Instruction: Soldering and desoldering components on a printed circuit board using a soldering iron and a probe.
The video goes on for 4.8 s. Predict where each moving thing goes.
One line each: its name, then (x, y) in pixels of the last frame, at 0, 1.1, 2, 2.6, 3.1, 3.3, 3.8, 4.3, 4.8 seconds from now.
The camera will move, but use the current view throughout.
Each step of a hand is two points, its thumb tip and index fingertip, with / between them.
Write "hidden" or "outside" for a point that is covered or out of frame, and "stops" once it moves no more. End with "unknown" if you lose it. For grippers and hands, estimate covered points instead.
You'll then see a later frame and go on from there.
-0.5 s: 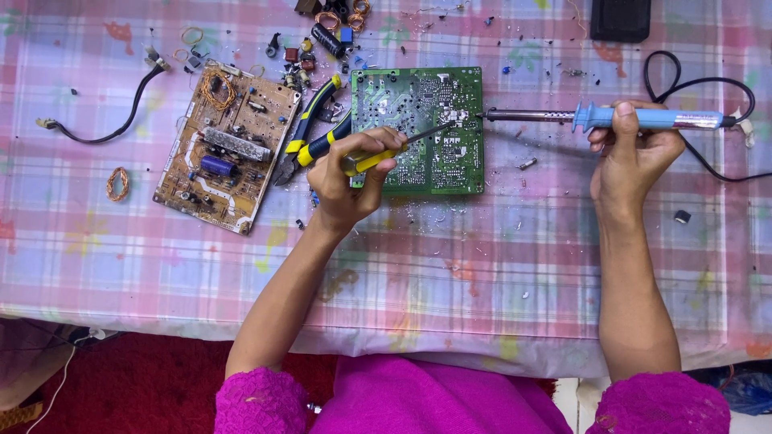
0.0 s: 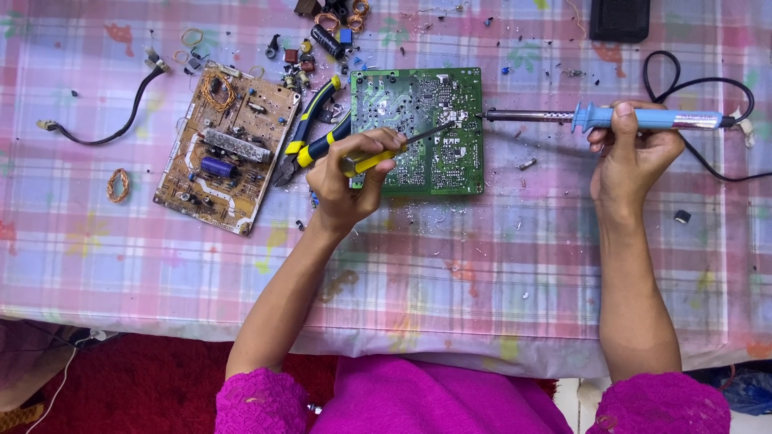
blue-handled soldering iron: (609, 117) (550, 54) (560, 54) (552, 65) (532, 98) (636, 112) (678, 133) (675, 141) (655, 140)
yellow-handled screwdriver probe: (399, 146) (398, 150) (402, 153) (401, 156) (428, 180) (409, 171) (367, 152) (351, 164) (379, 184)
green circuit board: (417, 130) (417, 130) (417, 130) (417, 130) (417, 130) (415, 128) (412, 101) (400, 98) (421, 123)
left hand: (392, 160)/(377, 147) (395, 164)/(381, 151) (400, 169)/(386, 153) (397, 165)/(382, 154) (425, 190)/(418, 180) (435, 197)/(440, 196) (438, 157)/(428, 171) (422, 145)/(404, 159) (447, 189)/(430, 201)
right hand: (624, 103)/(619, 114) (535, 36)/(548, 43) (541, 45)/(551, 46) (538, 56)/(550, 52) (558, 80)/(556, 108) (646, 103)/(650, 106) (708, 131)/(696, 131) (698, 137)/(681, 138) (681, 139)/(668, 138)

